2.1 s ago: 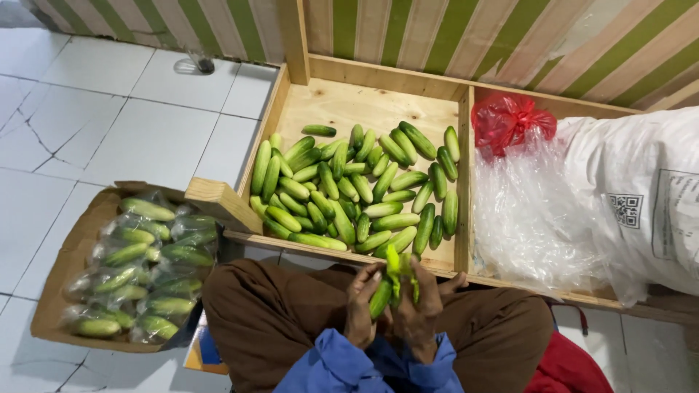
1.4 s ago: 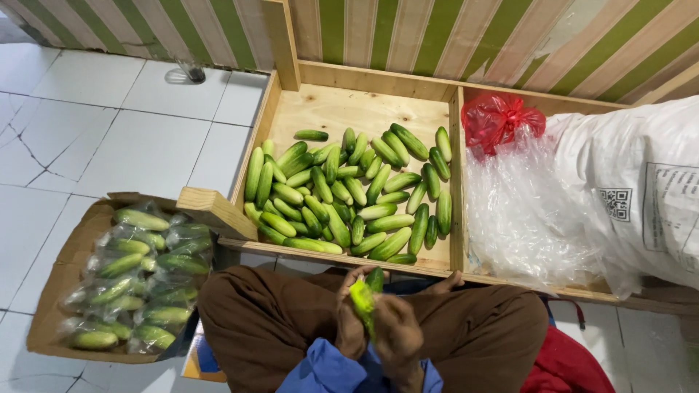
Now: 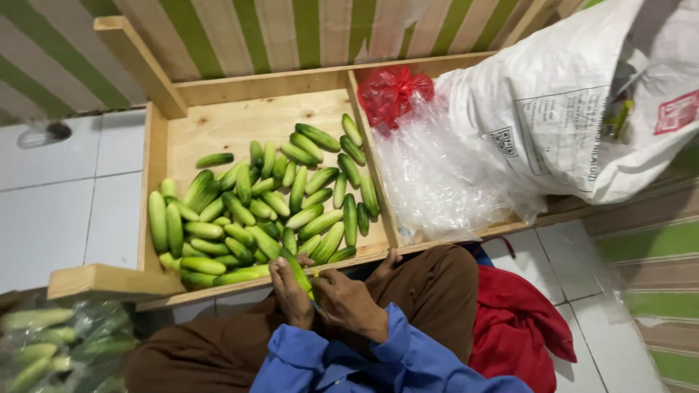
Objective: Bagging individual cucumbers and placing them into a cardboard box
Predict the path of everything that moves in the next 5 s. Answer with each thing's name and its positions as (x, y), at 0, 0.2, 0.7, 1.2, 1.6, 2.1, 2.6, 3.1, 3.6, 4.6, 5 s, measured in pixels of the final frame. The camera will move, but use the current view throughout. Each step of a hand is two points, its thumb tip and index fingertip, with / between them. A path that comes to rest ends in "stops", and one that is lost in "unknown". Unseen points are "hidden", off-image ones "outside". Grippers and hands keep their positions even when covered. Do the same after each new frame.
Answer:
dark green cucumber: (296, 273) (301, 259) (385, 198) (407, 186) (400, 187) (400, 189) (396, 196) (391, 204) (385, 214) (325, 264) (332, 257)
neon yellow cloth: (312, 290) (321, 290) hidden hidden hidden hidden hidden hidden (350, 295) stops
small clear plastic bag: hidden hidden hidden hidden hidden hidden (424, 177) (416, 183) (393, 209) (292, 226) (279, 238)
left hand: (280, 262)/(296, 267) (288, 244)/(295, 246) (392, 191)/(386, 192) (419, 182)/(411, 183) (409, 185)/(405, 188) (409, 185)/(404, 185) (408, 186)/(413, 182) (409, 186)/(413, 184) (378, 181)/(400, 193) (295, 237)/(306, 233) (269, 242)/(279, 239)
right hand: (317, 298)/(315, 286) (332, 293)/(320, 279) (433, 182)/(434, 177) (439, 171)/(443, 159) (445, 166)/(446, 167) (451, 156)/(448, 152) (453, 162)/(449, 156) (442, 166)/(437, 160) (419, 190)/(419, 185) (325, 269)/(330, 261) (323, 264)/(339, 240)

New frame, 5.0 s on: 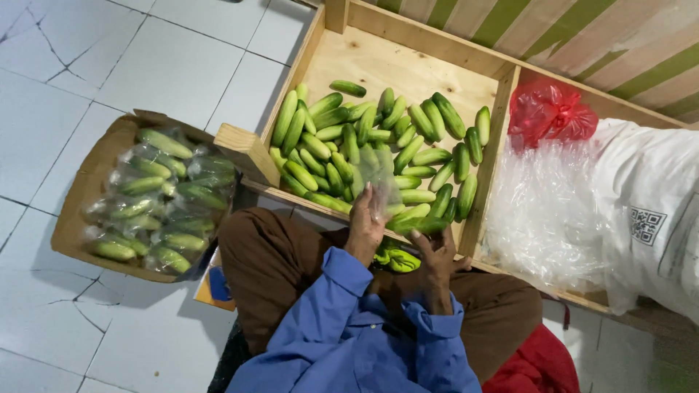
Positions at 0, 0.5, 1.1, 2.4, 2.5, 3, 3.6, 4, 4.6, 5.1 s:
dark green cucumber: (419, 226) (421, 230) (420, 237) (394, 236) (393, 239) (393, 246) (403, 250) (411, 234) (418, 237) (414, 243)
small clear plastic bag: (378, 183) (378, 189) (375, 188) (399, 210) (399, 210) (396, 225) (402, 235) (406, 233) (420, 236) (420, 240)
left hand: (369, 181)/(376, 184) (373, 187)/(376, 190) (374, 189)/(375, 193) (396, 215)/(398, 224) (394, 218)/(395, 224) (393, 233)/(393, 239) (383, 241)/(389, 234) (408, 250)/(402, 217) (409, 225)/(413, 223) (421, 232)/(407, 216)
right hand: (411, 228)/(431, 215) (409, 226)/(430, 225) (414, 230)/(428, 232) (403, 251)/(417, 230) (402, 252)/(409, 235) (403, 261)/(407, 250) (413, 267)/(431, 239) (424, 235)/(429, 231) (440, 239)/(444, 233) (440, 236)/(444, 230)

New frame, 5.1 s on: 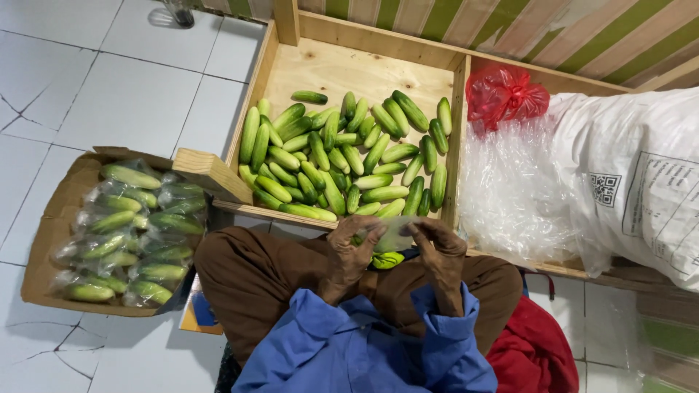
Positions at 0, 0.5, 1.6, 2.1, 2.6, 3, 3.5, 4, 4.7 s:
dark green cucumber: (384, 237) (372, 232) hidden hidden (366, 269) (372, 268) (379, 267) (380, 263) (380, 259)
small clear plastic bag: (390, 234) (380, 229) (394, 229) (393, 235) (369, 266) (376, 263) (384, 259) (380, 235) (379, 232)
left hand: (391, 225)/(376, 212) (390, 223)/(368, 206) (393, 234)/(390, 225) (395, 227)/(390, 223) (387, 248)/(391, 251) (387, 252)/(382, 259) (386, 243)/(384, 255) (386, 235)/(388, 220) (376, 230)/(388, 241)
right hand: (407, 226)/(410, 220) (393, 233)/(395, 227) (402, 234)/(407, 224) (398, 237)/(399, 230) (392, 254)/(391, 247) (389, 257)/(386, 248) (400, 257)/(397, 224) (398, 227)/(401, 222) (382, 262)/(379, 258)

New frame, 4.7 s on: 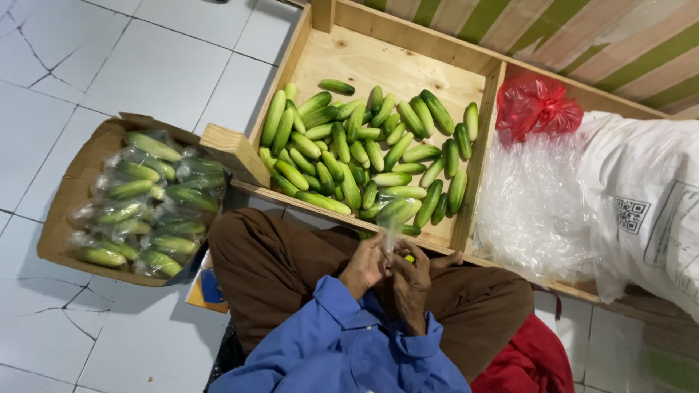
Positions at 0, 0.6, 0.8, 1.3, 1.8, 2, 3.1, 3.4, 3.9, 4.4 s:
dark green cucumber: (390, 257) (385, 254) (381, 247) (386, 239) (393, 229) (393, 233) (381, 248) (372, 252) (355, 260) (333, 253)
small clear plastic bag: (392, 229) (387, 233) (383, 232) (388, 228) (395, 224) (395, 227) (381, 242) (372, 246) (354, 253) (332, 246)
left hand: (388, 227)/(399, 239) (389, 234)/(383, 231) (388, 224)/(383, 216) (393, 216)/(399, 215) (391, 215)/(399, 215) (395, 212)/(399, 210) (379, 221)/(375, 215) (366, 217)/(367, 219) (352, 220)/(357, 227) (334, 220)/(331, 222)
right hand: (392, 260)/(390, 255) (397, 258)/(399, 254) (394, 247)/(398, 243) (402, 223)/(400, 219) (403, 210)/(409, 203) (401, 210)/(406, 204) (387, 227)/(387, 220) (380, 227)/(386, 215) (359, 234)/(354, 220) (342, 220)/(344, 218)

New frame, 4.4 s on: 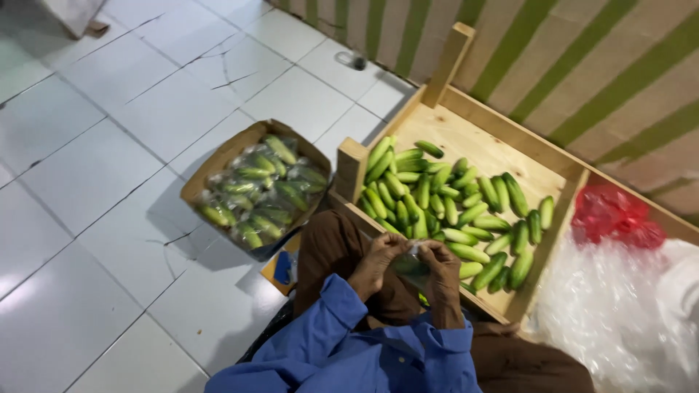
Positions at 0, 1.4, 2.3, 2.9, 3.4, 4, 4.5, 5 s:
dark green cucumber: (407, 266) (275, 222) (251, 231) stops
small clear plastic bag: (408, 261) (273, 220) (250, 228) stops
left hand: (415, 241)/(409, 244) (262, 213)/(266, 218) (240, 209)/(235, 213) (237, 207)/(226, 205) (233, 210)/(226, 209) (301, 202)/(306, 203) (380, 211)/(385, 195) (387, 211)/(378, 197)
right hand: (420, 245)/(421, 244) (273, 231)/(288, 205) (257, 246)/(260, 231) (253, 247)/(260, 231) (253, 247)/(261, 229) (307, 213)/(303, 201) (388, 212)/(394, 204) (387, 214)/(391, 210)

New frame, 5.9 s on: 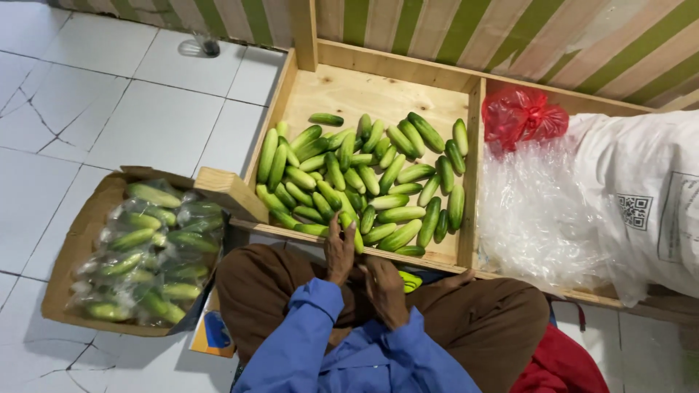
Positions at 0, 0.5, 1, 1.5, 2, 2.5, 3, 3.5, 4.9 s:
neon yellow cloth: (408, 282) (374, 272) (398, 261) (377, 261) (383, 254) (392, 251) (421, 245) (399, 293) hidden
light green cucumber: (351, 231) (355, 233) (352, 241) (361, 257) (370, 261) (378, 260) (412, 259) (395, 249) (469, 223)
left hand: (353, 220)/(339, 211) (355, 227)/(344, 215) (349, 229)/(349, 221) (356, 237)/(361, 231) (367, 241)/(372, 233) (377, 237)/(382, 231) (399, 251)/(409, 248) (403, 252)/(395, 240) (474, 217)/(465, 229)
right hand: (360, 266)/(367, 259) (389, 282)/(387, 274) (414, 273)/(416, 259) (394, 289)/(393, 273) (391, 282)/(384, 272) (387, 292)/(393, 269) (429, 237)/(427, 226) (395, 265)/(391, 269) (497, 230)/(497, 227)

